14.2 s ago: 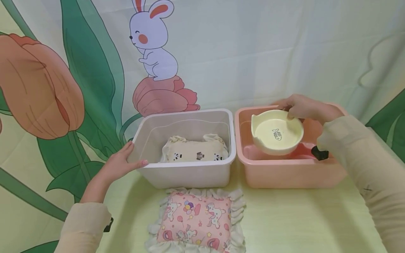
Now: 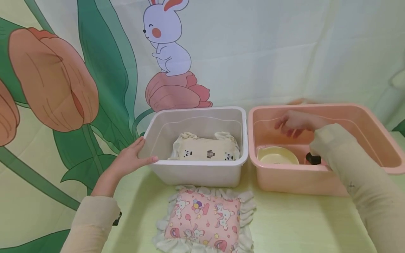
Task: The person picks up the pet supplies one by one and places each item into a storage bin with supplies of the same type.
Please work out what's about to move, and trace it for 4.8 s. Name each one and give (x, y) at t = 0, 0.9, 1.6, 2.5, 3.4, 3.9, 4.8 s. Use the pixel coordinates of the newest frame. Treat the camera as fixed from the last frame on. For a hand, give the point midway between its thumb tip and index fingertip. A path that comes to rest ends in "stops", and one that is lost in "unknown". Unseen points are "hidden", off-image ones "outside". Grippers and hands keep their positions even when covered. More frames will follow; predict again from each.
right hand: (268, 128) (269, 123) (271, 125) (271, 129) (265, 136) (264, 142) (262, 150)

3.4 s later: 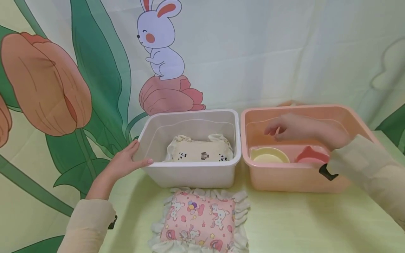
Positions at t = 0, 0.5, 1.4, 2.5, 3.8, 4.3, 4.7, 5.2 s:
right hand: (257, 136) (255, 142) (254, 150) (248, 158) (238, 167) (234, 174) (230, 181) (228, 186)

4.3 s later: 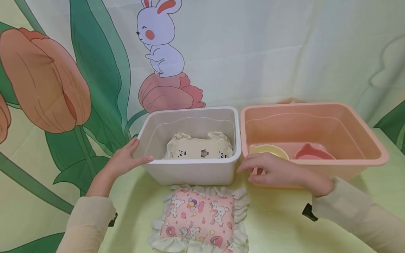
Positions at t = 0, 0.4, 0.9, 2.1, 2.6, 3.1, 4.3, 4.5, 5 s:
right hand: (234, 171) (230, 178) (228, 183) (223, 193) (220, 194) (216, 197) (212, 198) stops

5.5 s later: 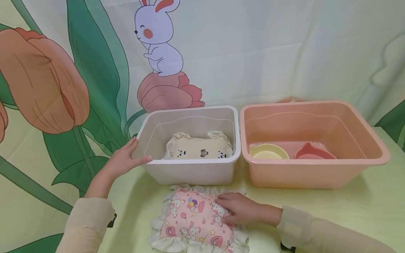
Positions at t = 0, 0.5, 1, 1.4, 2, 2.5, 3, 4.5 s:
right hand: (212, 200) (211, 200) (211, 201) (213, 201) (214, 199) (213, 198) (214, 197) (216, 191)

